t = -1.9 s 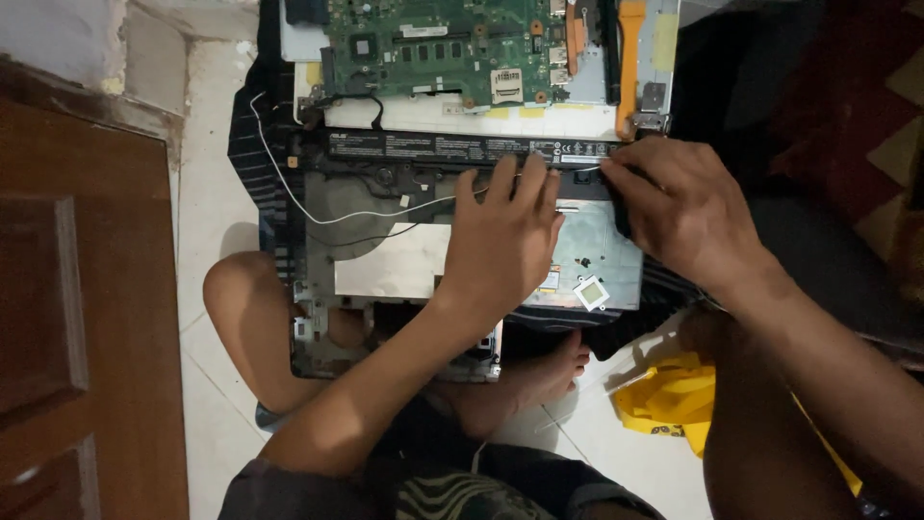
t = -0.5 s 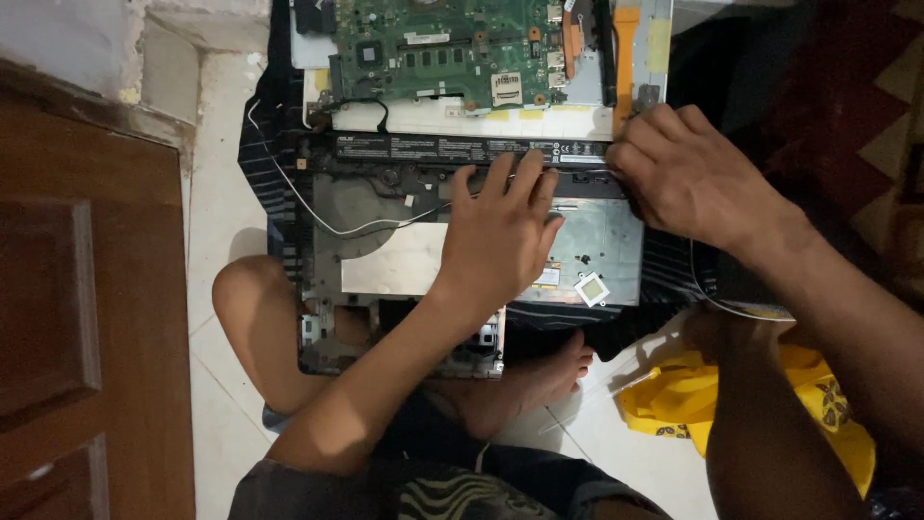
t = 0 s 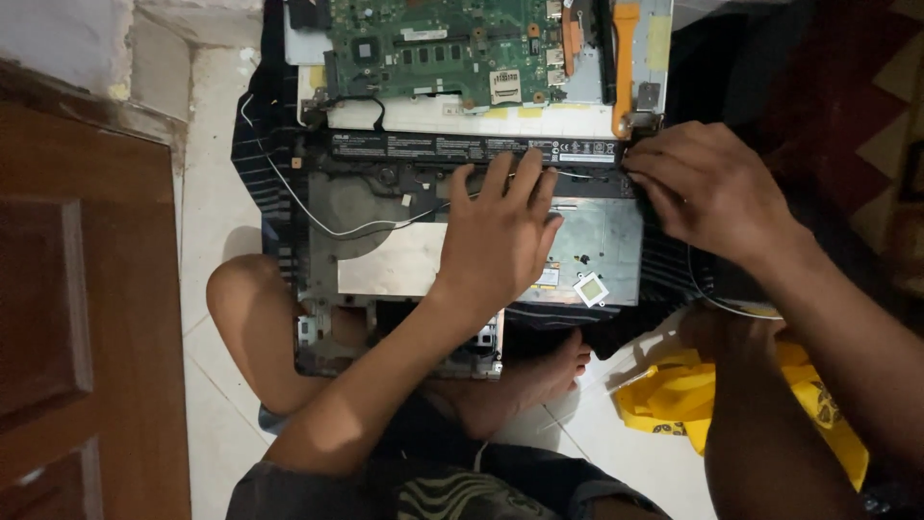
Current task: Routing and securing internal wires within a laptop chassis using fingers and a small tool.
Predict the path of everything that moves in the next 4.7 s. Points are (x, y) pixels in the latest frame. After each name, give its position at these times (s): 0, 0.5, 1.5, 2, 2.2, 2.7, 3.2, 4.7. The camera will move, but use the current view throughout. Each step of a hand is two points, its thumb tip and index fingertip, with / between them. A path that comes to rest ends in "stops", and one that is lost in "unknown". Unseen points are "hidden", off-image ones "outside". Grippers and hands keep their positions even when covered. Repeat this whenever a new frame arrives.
thin white and black antenna wires: (416, 218) (406, 221) (386, 244) (387, 245) (385, 248) (385, 247) (367, 299) (484, 244)
left hand: (558, 218)/(545, 170) (516, 204)/(518, 182) (481, 190)/(477, 196) (481, 195)/(480, 201) (480, 193)/(480, 198) (483, 199)/(477, 198) (484, 228)/(457, 234) (487, 215)/(482, 215)
right hand: (650, 178)/(631, 161) (638, 182)/(629, 163) (617, 185)/(601, 174) (597, 168)/(605, 170) (598, 171)/(610, 177) (589, 176)/(610, 177) (507, 275)/(500, 248) (476, 270)/(493, 208)

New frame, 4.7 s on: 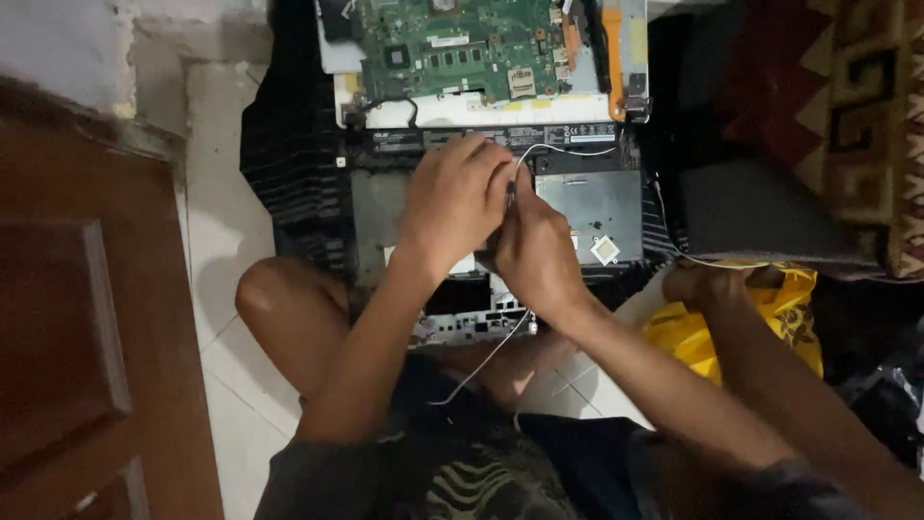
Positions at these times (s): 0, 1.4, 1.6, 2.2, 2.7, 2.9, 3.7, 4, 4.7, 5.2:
thin white and black antenna wires: (513, 195) (513, 211) (512, 211) (514, 213) (512, 210) (517, 211) (521, 202) (507, 191) (535, 202) (544, 210)
left hand: (515, 168)/(507, 171) (513, 159)/(536, 154) (511, 158)/(535, 160) (508, 167)/(539, 160) (512, 165)/(535, 158) (516, 160)/(535, 154) (519, 163)/(526, 158) (511, 150)/(514, 152) (511, 167)/(514, 168) (517, 160)/(520, 163)
right hand: (509, 217)/(518, 163) (501, 215)/(488, 196) (498, 221)/(490, 199) (494, 221)/(487, 201) (493, 220)/(485, 208) (494, 220)/(483, 209) (490, 226)/(473, 205) (510, 230)/(513, 185) (545, 224)/(541, 204) (556, 230)/(549, 228)

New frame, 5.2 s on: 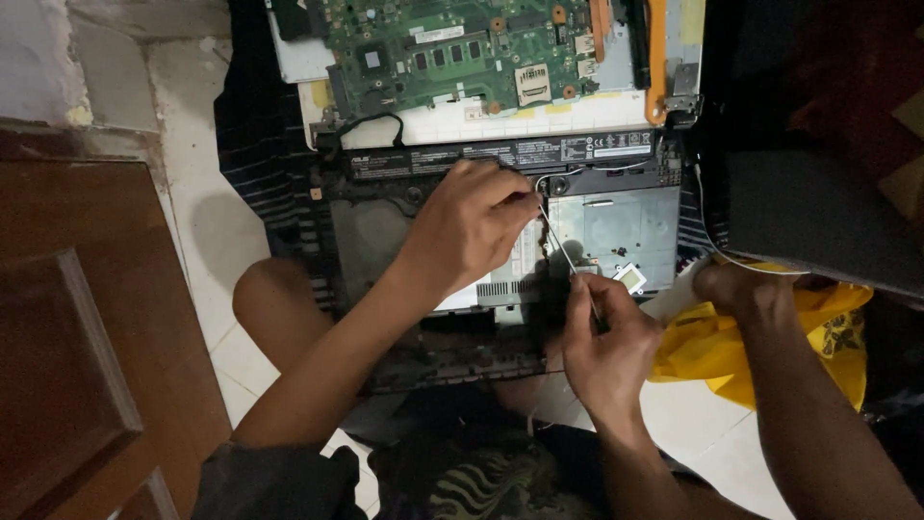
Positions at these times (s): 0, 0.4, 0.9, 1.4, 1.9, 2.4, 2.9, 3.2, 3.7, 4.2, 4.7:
thin white and black antenna wires: (567, 261) (576, 259) (581, 258) (569, 261) (533, 264) (525, 265) (523, 261) (553, 263) (558, 261) (553, 229) (545, 222)
left hand: (536, 206)/(540, 206) (536, 202)/(543, 198) (544, 214)/(532, 207) (532, 217)/(542, 205) (530, 222)/(543, 203) (526, 214)/(539, 196) (532, 215)/(544, 194) (538, 209)/(539, 201) (530, 210)/(529, 210) (524, 213)/(527, 212) (520, 214)/(533, 207)
right hand: (580, 283)/(572, 277) (587, 280)/(583, 280) (590, 274)/(584, 275) (572, 271)/(569, 282) (533, 283)/(532, 289) (523, 283)/(523, 287) (528, 285)/(517, 283) (561, 282)/(555, 280) (537, 256)/(544, 236) (553, 230)/(548, 224) (543, 228)/(537, 227)

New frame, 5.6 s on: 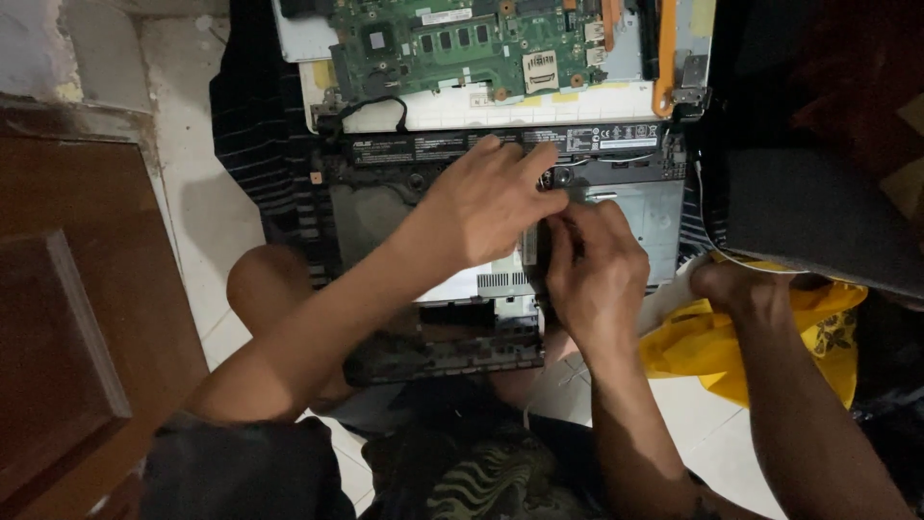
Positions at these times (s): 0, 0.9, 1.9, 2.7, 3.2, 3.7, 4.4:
thin white and black antenna wires: (560, 217) (568, 228) (573, 226) (551, 211) (537, 217) (536, 243) (529, 279)
left hand: (514, 210)/(543, 200) (515, 201)/(529, 201) (514, 203)/(525, 207) (514, 203)/(526, 204) (490, 208)/(519, 209) (501, 215)/(514, 220) (522, 231)/(525, 221)
right hand: (551, 218)/(549, 213) (548, 218)/(547, 218) (554, 212)/(560, 221) (551, 220)/(556, 228) (539, 249)/(528, 249) (546, 283)/(533, 256) (531, 329)/(524, 292)

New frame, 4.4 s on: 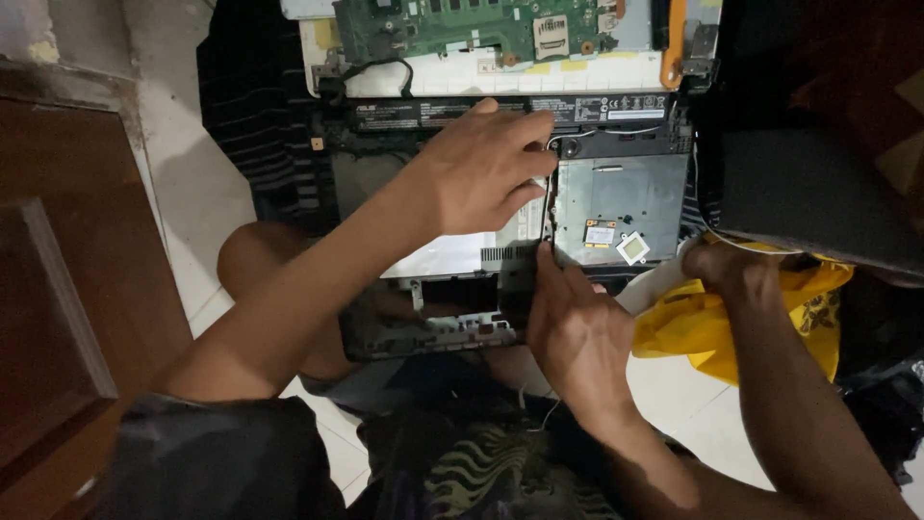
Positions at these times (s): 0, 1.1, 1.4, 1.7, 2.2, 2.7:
thin white and black antenna wires: (543, 234) (548, 263) (546, 261) (555, 264) stops
left hand: (535, 187)/(538, 176) (538, 217)/(546, 176) (529, 216)/(549, 169) (527, 220)/(556, 166) (530, 230)/(553, 160) (538, 237)/(554, 159)
right hand: (547, 282)/(538, 246) (559, 323)/(550, 280) (551, 321)/(544, 276) (581, 311)/(573, 281) (562, 336)/(552, 296) (570, 335)/(559, 298)

